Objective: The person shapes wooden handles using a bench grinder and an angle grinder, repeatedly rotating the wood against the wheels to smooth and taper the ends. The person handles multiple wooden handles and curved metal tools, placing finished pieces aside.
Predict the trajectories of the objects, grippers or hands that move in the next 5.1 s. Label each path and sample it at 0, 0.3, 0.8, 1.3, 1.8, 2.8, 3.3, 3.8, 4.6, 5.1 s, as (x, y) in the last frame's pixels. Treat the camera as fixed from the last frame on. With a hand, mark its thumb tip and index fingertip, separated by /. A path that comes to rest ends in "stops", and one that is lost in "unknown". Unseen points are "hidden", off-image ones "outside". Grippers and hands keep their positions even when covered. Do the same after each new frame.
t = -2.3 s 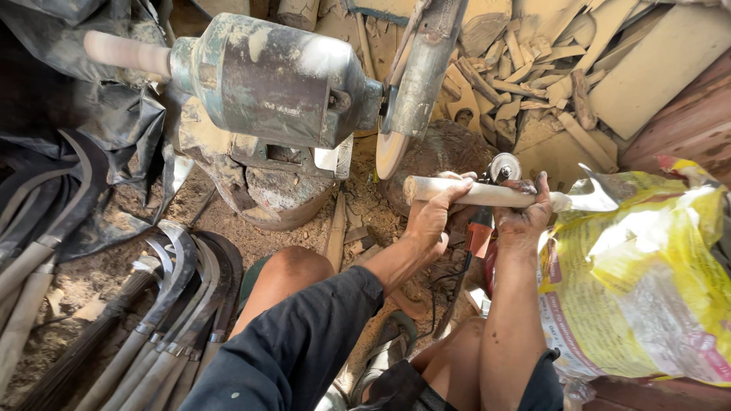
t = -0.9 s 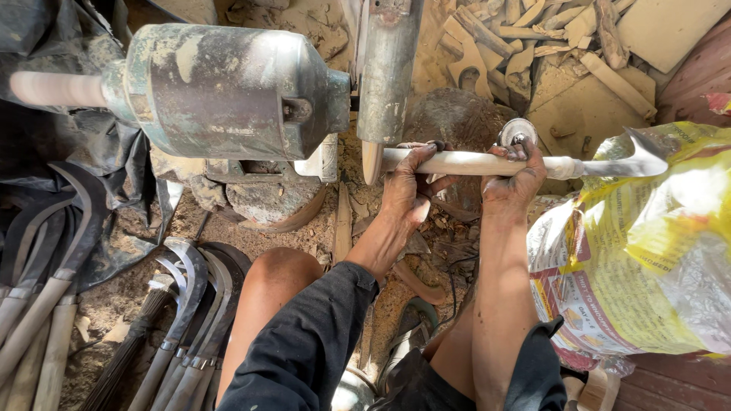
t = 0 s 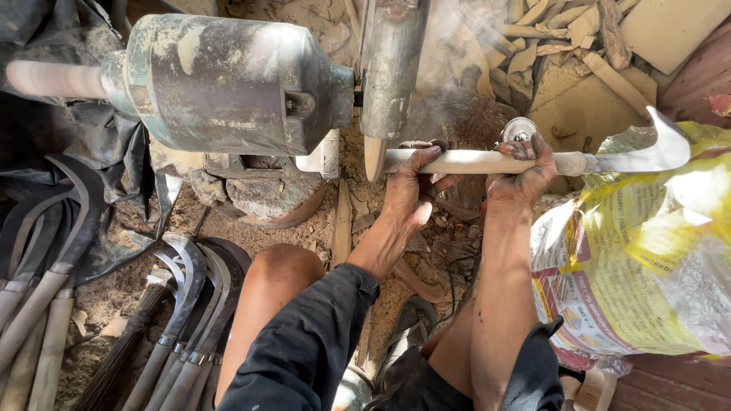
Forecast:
sickle with pale wooden handle: (541, 163) (537, 165) (534, 163) (530, 172) (509, 219) (528, 178) (534, 164) (535, 166) (536, 174) (541, 249)
left hand: (432, 151)/(435, 148) (434, 150)/(433, 147) (432, 149)/(430, 144) (448, 173)/(448, 164) (497, 265)/(490, 238) (443, 171)/(450, 165) (431, 155)/(438, 151) (431, 152)/(437, 148) (436, 165)/(442, 161) (547, 319)/(539, 290)
right hand: (541, 136)/(538, 153) (540, 137)/(537, 154) (536, 137)/(535, 149) (549, 144)/(547, 165) (552, 175)/(550, 196) (543, 141)/(536, 152) (533, 135)/(533, 149) (534, 135)/(532, 151) (540, 147)/(542, 164) (601, 224)/(558, 222)

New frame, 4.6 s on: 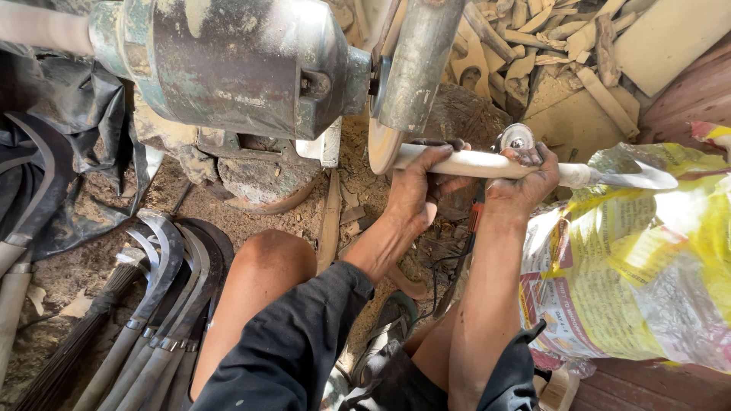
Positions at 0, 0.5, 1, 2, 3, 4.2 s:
sickle with pale wooden handle: (541, 171) (548, 242) (543, 395) (554, 333) (576, 191) (557, 178)
left hand: (449, 151)/(454, 149) (568, 303)/(560, 276) (537, 262)/(525, 264) (478, 207)/(487, 223) (477, 176)/(479, 171) (464, 156)/(460, 153)
right hand: (543, 147)/(543, 163) (599, 223)/(557, 220) (556, 383)/(518, 346) (560, 316)/(536, 313) (575, 205)/(571, 173) (553, 191)/(553, 160)

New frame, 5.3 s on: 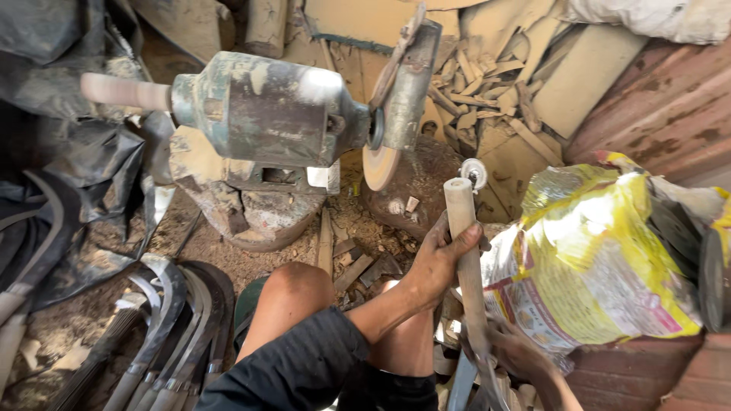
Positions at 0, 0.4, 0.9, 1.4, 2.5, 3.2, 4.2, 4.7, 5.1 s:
sickle with pale wooden handle: (477, 331) (487, 318) (502, 286) (521, 272) (558, 230) (559, 217) (567, 207) (601, 206) (574, 183)
left hand: (476, 228)/(474, 217) (435, 202)/(437, 216) (421, 195)/(432, 207) (423, 194)/(435, 203) (426, 190)/(439, 193) (430, 194)/(440, 191) (435, 196)/(443, 188) (477, 245)/(478, 212) (403, 302)/(416, 284)
right hand: (475, 328)/(465, 330) (502, 313)/(485, 338) (515, 286)/(509, 304) (523, 282)/(524, 282) (558, 248)/(590, 232) (559, 237)/(588, 209) (583, 221)/(598, 196) (613, 207)/(615, 185) (593, 173)/(594, 142)

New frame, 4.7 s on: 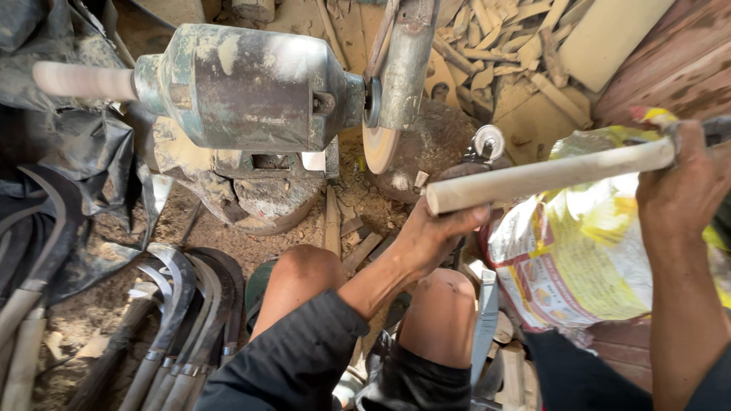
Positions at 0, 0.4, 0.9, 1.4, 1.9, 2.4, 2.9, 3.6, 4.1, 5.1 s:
sickle with pale wooden handle: (634, 159) (602, 134) (323, 68) (112, 152) (114, 168) (65, 186) (68, 212) (132, 210) (118, 221) (152, 233)
left hand: (484, 213)/(486, 175) (401, 281)/(416, 260) (334, 292)/(325, 268) (269, 351)/(265, 327) (233, 362)/(207, 327) outside/(244, 373) (255, 407)/(264, 371) (276, 384)/(273, 363) (271, 406)/(275, 377) (285, 385)/(282, 375)
right hand: (648, 157)/(652, 132) (626, 120)/(629, 80) (355, 165)/(366, 100) (26, 270)/(31, 218) outside/(34, 264) (90, 215)/(109, 256) (75, 261)/(21, 259) (119, 258)/(63, 258) (125, 264)/(79, 258) (149, 260)/(97, 279)

